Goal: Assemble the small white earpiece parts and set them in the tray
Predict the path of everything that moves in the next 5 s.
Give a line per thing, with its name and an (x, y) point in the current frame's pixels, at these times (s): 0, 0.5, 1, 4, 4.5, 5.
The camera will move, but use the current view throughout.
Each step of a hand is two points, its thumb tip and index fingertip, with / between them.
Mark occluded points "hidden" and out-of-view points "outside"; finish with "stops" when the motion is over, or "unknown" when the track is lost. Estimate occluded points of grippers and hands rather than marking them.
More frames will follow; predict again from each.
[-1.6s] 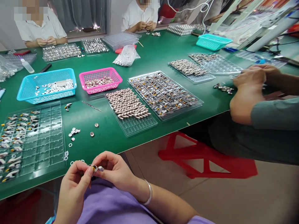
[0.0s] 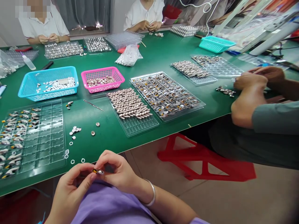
right hand: (94, 179)/(96, 171) (103, 180)/(101, 170) (97, 182)/(98, 178) unknown

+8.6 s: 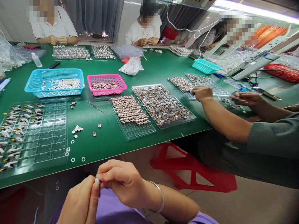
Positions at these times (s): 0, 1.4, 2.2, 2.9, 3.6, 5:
white earpiece with gold flex strip: (97, 181) (104, 194) (101, 193) (103, 195) (101, 180) (99, 177)
right hand: (103, 180)/(101, 189) (106, 207)/(107, 194) (101, 200)/(105, 193) (107, 196)/(110, 206) (105, 186)/(105, 184) (105, 178)/(95, 168)

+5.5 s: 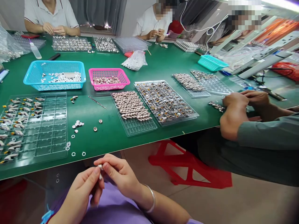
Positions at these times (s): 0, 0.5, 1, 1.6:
white earpiece with gold flex strip: (100, 170) (103, 179) (105, 183) (102, 169)
left hand: (101, 168)/(102, 187) (97, 180)/(101, 187) (98, 187)/(102, 191) (97, 170)/(102, 168)
right hand: (103, 166)/(94, 166) (103, 185)/(105, 181) (105, 187)/(116, 192) (106, 172)/(105, 175)

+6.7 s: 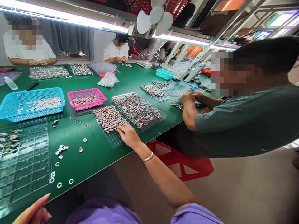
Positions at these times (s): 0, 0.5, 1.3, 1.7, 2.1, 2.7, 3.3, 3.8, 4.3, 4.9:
white earpiece with gold flex strip: hidden hidden (12, 156) (7, 161) (51, 190) (73, 190) (74, 187) (73, 184) (71, 184) (71, 187)
right hand: (119, 130)/(116, 130) (114, 129)/(110, 129) outside (9, 160)/(7, 162) (51, 193)/(49, 193) (75, 192)/(77, 194) (72, 187)/(77, 188) (70, 184)/(75, 187) (70, 181)/(74, 185) (69, 185)/(74, 187)

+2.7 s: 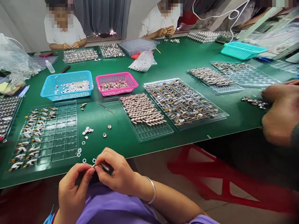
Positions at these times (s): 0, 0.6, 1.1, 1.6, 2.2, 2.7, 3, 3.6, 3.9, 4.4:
white earpiece with gold flex strip: (95, 166) (96, 163) (96, 161) (93, 160) (93, 162) (94, 165) (96, 161) (95, 162) (95, 164) (96, 160)
left hand: (92, 170)/(92, 171) (92, 169)/(93, 168) (92, 167)/(94, 163) (89, 163)/(91, 163) (88, 166)/(91, 167) (90, 166)/(92, 172) (91, 167)/(93, 170) (90, 165)/(94, 169) (90, 165)/(93, 171) (92, 162)/(94, 164)
right hand: (97, 168)/(99, 170) (95, 163)/(99, 165) (93, 161)/(97, 164) (93, 158)/(96, 162) (92, 161)/(96, 164) (94, 165)/(96, 166) (93, 163)/(98, 164) (96, 162)/(97, 166) (97, 164)/(97, 167) (97, 158)/(100, 163)

